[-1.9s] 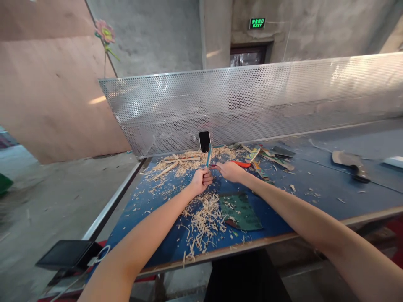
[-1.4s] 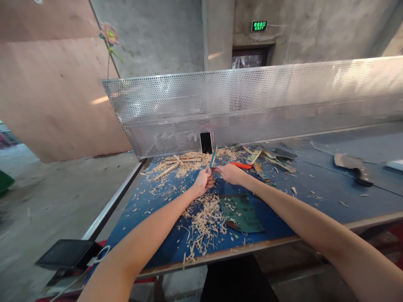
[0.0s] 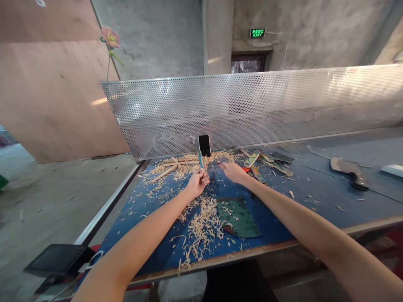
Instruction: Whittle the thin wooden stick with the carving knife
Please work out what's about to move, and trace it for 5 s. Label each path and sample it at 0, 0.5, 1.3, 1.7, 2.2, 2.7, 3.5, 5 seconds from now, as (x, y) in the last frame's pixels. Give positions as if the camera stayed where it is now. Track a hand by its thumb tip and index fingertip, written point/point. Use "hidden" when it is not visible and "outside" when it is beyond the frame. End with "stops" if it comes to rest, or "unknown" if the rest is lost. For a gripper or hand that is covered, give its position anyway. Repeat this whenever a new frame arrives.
thin wooden stick with teal paint: (201, 166) (213, 163) (224, 157) (226, 156) (211, 177) (202, 176) stops
small dark-handled carving knife: (221, 164) (219, 164) hidden hidden (215, 172) (216, 168) (210, 178) (211, 180)
left hand: (205, 172)/(207, 167) (215, 171)/(212, 175) (215, 174)/(217, 177) (211, 172)/(212, 175) (209, 164)/(207, 168) (199, 162)/(196, 167) (200, 161)/(198, 165) (199, 162)/(199, 164)
right hand: (220, 166)/(221, 169) (212, 165)/(218, 167) (223, 154)/(230, 159) (226, 151)/(234, 158) (206, 173)/(214, 177) (212, 170)/(214, 173) (207, 179)/(210, 183) (208, 184)/(209, 187)

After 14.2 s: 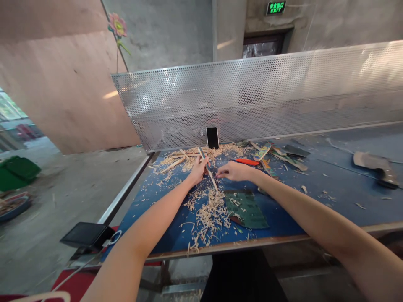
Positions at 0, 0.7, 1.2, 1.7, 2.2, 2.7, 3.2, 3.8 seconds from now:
right hand: (218, 176)/(217, 179) (218, 174)/(215, 175) (218, 177)/(217, 180) (219, 182)/(219, 186) (217, 177)/(217, 178) (217, 175)/(218, 178) (219, 178)/(219, 181) (220, 168)/(215, 168)

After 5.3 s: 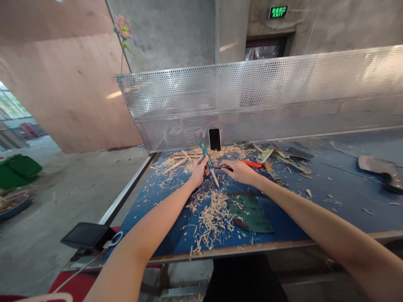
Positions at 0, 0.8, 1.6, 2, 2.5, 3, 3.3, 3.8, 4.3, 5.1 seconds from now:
small dark-handled carving knife: (224, 167) (225, 167) (224, 170) (224, 172) (226, 172) (223, 172) stops
left hand: (211, 155)/(209, 159) (210, 155)/(209, 160) (213, 157)/(209, 161) (214, 158)/(213, 159) (215, 158)/(215, 160) (219, 162)/(215, 163) stops
right hand: (222, 170)/(218, 168) (222, 169)/(214, 167) (221, 173)/(218, 175) (221, 173)/(220, 177) (222, 174)/(220, 179) (219, 174)/(219, 179) (219, 177)/(218, 179) stops

